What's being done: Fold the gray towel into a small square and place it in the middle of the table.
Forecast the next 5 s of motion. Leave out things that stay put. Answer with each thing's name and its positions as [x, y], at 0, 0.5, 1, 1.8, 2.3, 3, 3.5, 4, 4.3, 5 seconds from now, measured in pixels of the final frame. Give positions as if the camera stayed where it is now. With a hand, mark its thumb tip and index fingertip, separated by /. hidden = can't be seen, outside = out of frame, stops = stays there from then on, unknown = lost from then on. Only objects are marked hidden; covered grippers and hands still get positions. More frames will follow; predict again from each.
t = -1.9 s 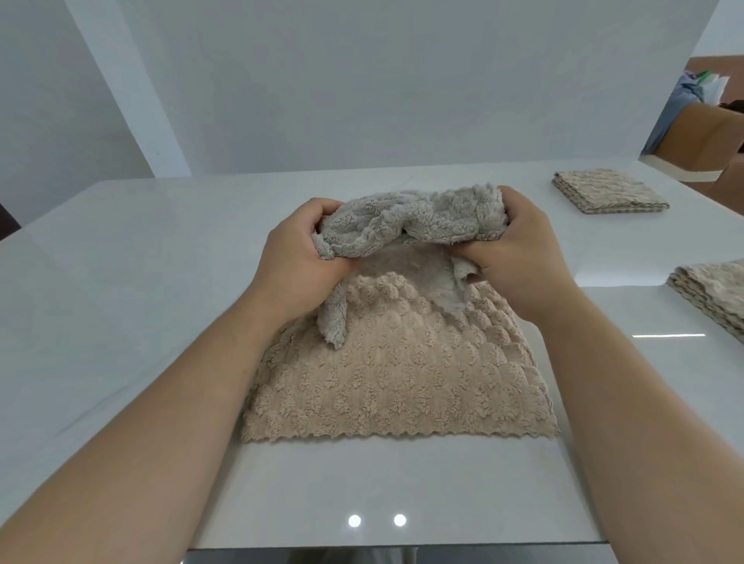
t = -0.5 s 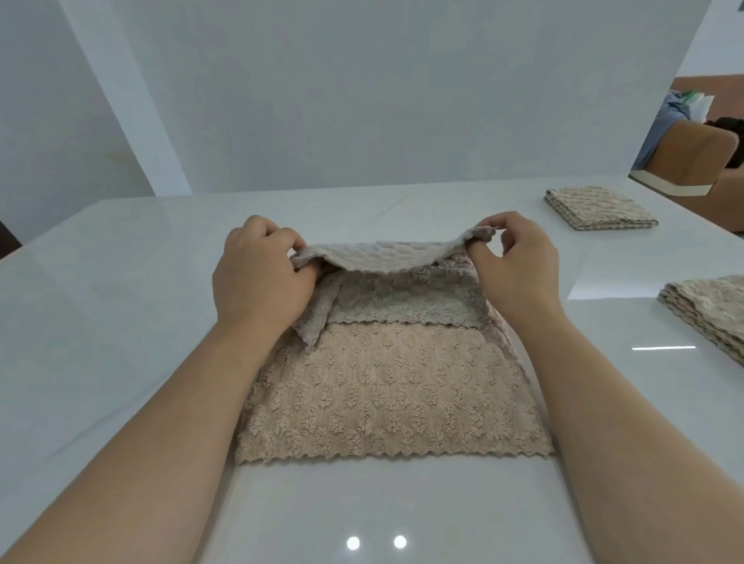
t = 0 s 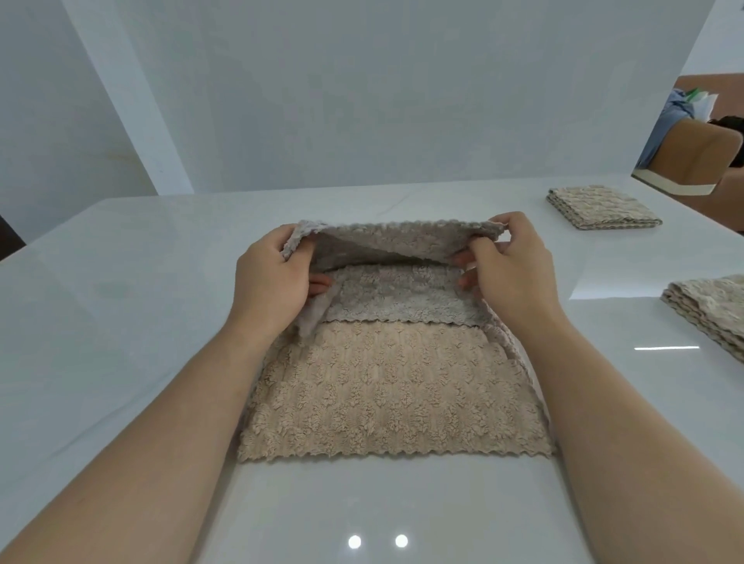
gray textured towel: [395, 262] [394, 266] [380, 280] [381, 285] [384, 284] [382, 284] [380, 275] [384, 267] [374, 220] [379, 210]
left hand: [305, 237]/[320, 228] [313, 261]/[330, 229] [283, 282]/[305, 273] [271, 311]/[292, 313] [355, 322]/[347, 305] [360, 320]/[357, 309] [348, 285]/[349, 288] [326, 264]/[293, 279] [304, 184]/[290, 180] [288, 162]/[285, 160]
right hand: [484, 242]/[480, 227] [484, 237]/[481, 234] [478, 267]/[472, 267] [490, 291]/[486, 305] [472, 286]/[478, 299] [473, 291]/[463, 273] [420, 312]/[418, 295] [454, 273]/[454, 267] [466, 190]/[461, 188] [479, 166]/[483, 165]

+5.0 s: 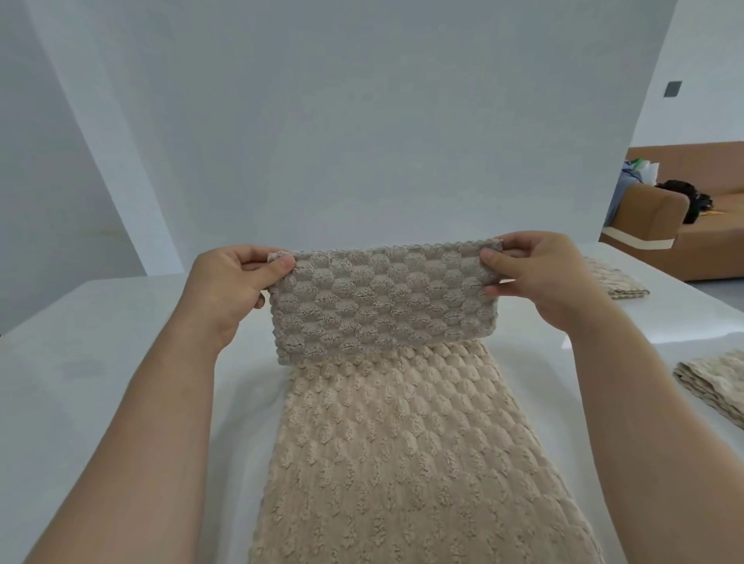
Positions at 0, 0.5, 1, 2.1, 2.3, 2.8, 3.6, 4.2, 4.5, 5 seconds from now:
gray textured towel: [385, 302] [392, 294] [383, 282] [387, 351] [388, 351] [389, 340] [392, 265] [392, 279] [398, 303] [391, 306]
left hand: [293, 260]/[289, 257] [295, 252]/[286, 260] [286, 234]/[295, 265] [314, 326]/[300, 338] [310, 316]/[291, 340] [315, 325]/[315, 298] [292, 240]/[296, 207] [302, 248]/[309, 224] [330, 253]/[337, 227] [364, 263]/[392, 231]
right hand: [481, 257]/[484, 256] [485, 243]/[487, 247] [473, 246]/[477, 257] [466, 311]/[478, 330] [471, 302]/[486, 333] [456, 310]/[449, 301] [483, 233]/[478, 215] [476, 240]/[471, 230] [453, 255]/[441, 229] [402, 269]/[390, 242]

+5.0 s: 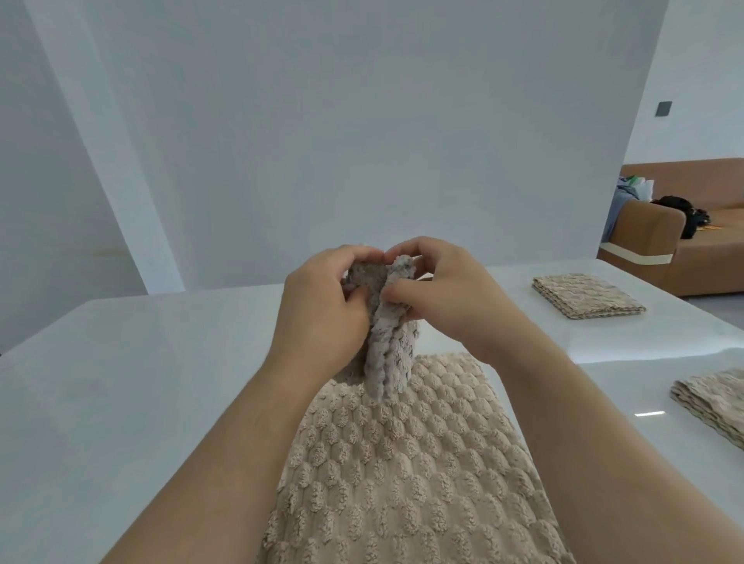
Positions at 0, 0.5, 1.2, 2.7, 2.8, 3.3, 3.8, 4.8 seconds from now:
gray textured towel: [384, 326] [376, 325] [358, 326] [352, 354] [348, 360] [355, 345] [369, 325] [319, 322]
left hand: [357, 284]/[384, 252] [368, 267]/[378, 248] [332, 263]/[348, 253] [338, 292]/[350, 282] [335, 292]/[348, 281] [321, 292]/[317, 284] [335, 258]/[352, 255] [276, 286]/[280, 281]
right hand: [394, 289]/[382, 263] [404, 285]/[385, 261] [388, 323]/[392, 299] [373, 301]/[385, 307] [365, 308]/[383, 309] [378, 282]/[392, 269] [404, 277]/[417, 261] [354, 345]/[355, 326]

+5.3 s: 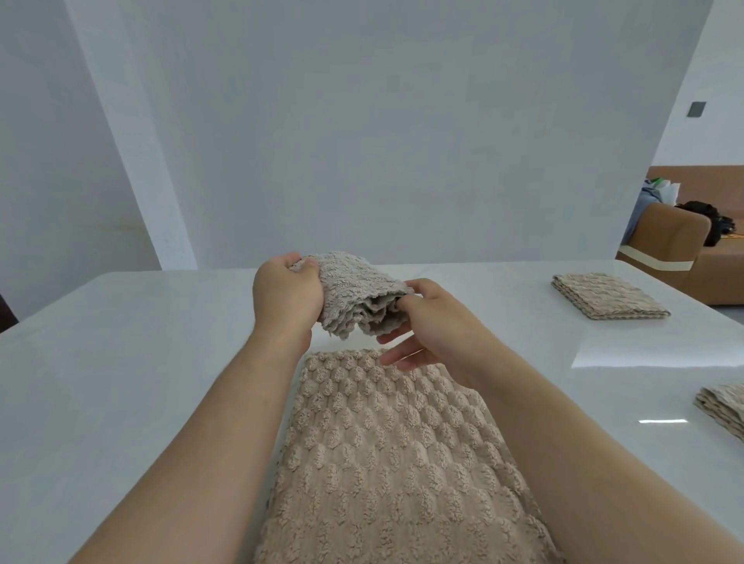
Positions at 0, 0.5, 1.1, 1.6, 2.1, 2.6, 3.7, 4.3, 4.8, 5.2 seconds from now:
gray textured towel: [355, 294] [362, 295] [357, 302] [390, 301] [407, 306] [399, 307] [406, 310] [422, 317] [398, 296] [396, 288]
left hand: [307, 255]/[295, 250] [315, 257]/[301, 252] [313, 260]/[301, 251] [379, 249]/[381, 218] [376, 277]/[340, 251] [352, 261]/[352, 290] [362, 247]/[372, 260] [401, 288]/[409, 294] [366, 262]/[356, 274] [371, 257]/[355, 269]
right hand: [403, 301]/[391, 293] [410, 299]/[401, 285] [424, 318]/[400, 299] [433, 265]/[407, 306] [453, 251]/[455, 281] [442, 252]/[442, 268] [452, 237]/[461, 276] [467, 244]/[463, 279] [427, 257]/[428, 292] [431, 256]/[439, 281]

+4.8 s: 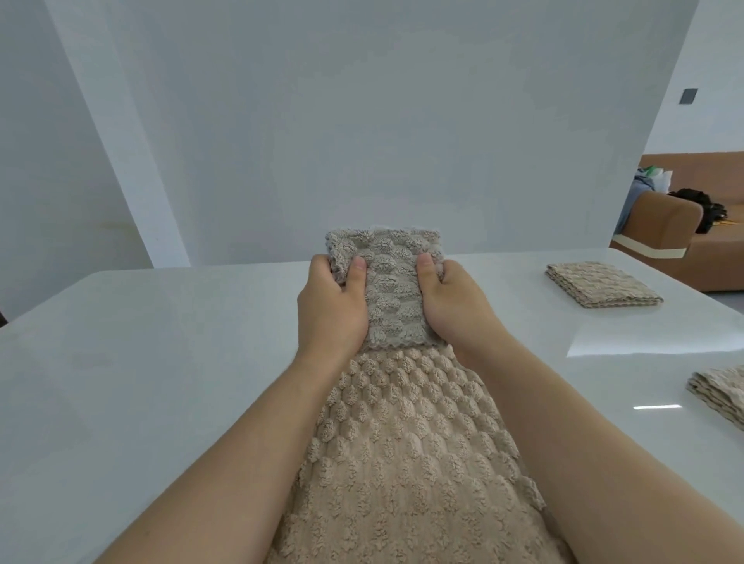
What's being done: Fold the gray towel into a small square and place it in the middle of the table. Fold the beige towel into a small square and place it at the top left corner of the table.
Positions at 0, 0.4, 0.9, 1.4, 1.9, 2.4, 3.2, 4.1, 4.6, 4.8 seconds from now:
gray textured towel: [391, 287] [388, 280] [391, 293] [396, 312] [412, 305] [384, 275] [388, 290] stops
left hand: [357, 253]/[347, 266] [362, 248]/[346, 261] [362, 242]/[379, 268] [348, 262]/[346, 298] [383, 304]/[382, 287] [370, 276]/[368, 259] [369, 295]/[363, 269] [381, 285]/[370, 270] [366, 289]/[361, 286] [334, 341]/[337, 326]
right hand: [419, 247]/[421, 283] [423, 246]/[431, 272] [431, 242]/[428, 274] [443, 253]/[439, 275] [444, 272]/[456, 278] [404, 278]/[400, 263] [414, 289]/[408, 281] [399, 284]/[402, 271] [425, 283]/[423, 274] [454, 315]/[445, 303]

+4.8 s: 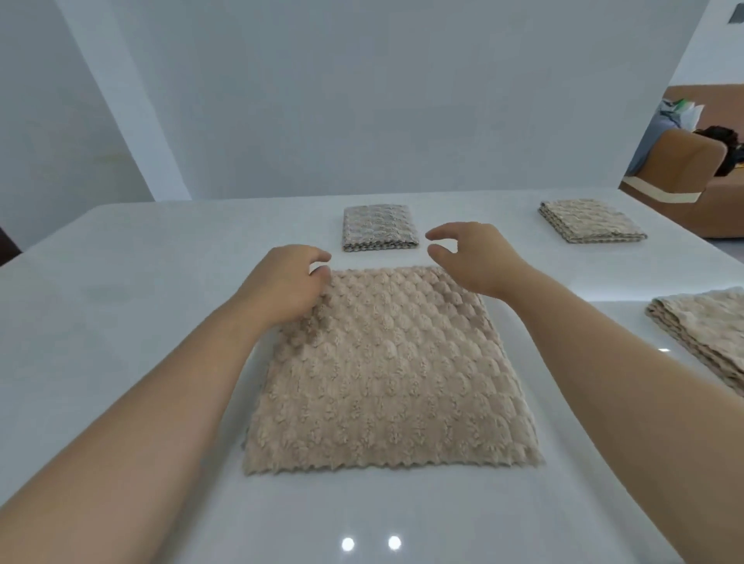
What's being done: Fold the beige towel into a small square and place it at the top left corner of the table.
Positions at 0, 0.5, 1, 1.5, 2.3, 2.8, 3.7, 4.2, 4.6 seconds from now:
beige textured towel: [387, 355] [387, 355] [387, 355] [388, 356] [389, 355] [391, 356] [391, 363] [393, 388] [392, 393]
left hand: [323, 264]/[328, 252] [296, 278]/[292, 265] [313, 291]/[314, 271] [314, 292]/[316, 269] [333, 290]/[331, 297] [350, 290]/[318, 331] [376, 333]/[361, 307] [387, 386]/[356, 380] [390, 351]/[363, 364]
right hand: [435, 243]/[429, 232] [464, 271]/[460, 263] [452, 282]/[451, 270] [454, 280]/[444, 266] [456, 277]/[439, 276] [414, 302]/[419, 287] [406, 294]/[422, 310] [394, 341]/[446, 344] [399, 339]/[465, 349]

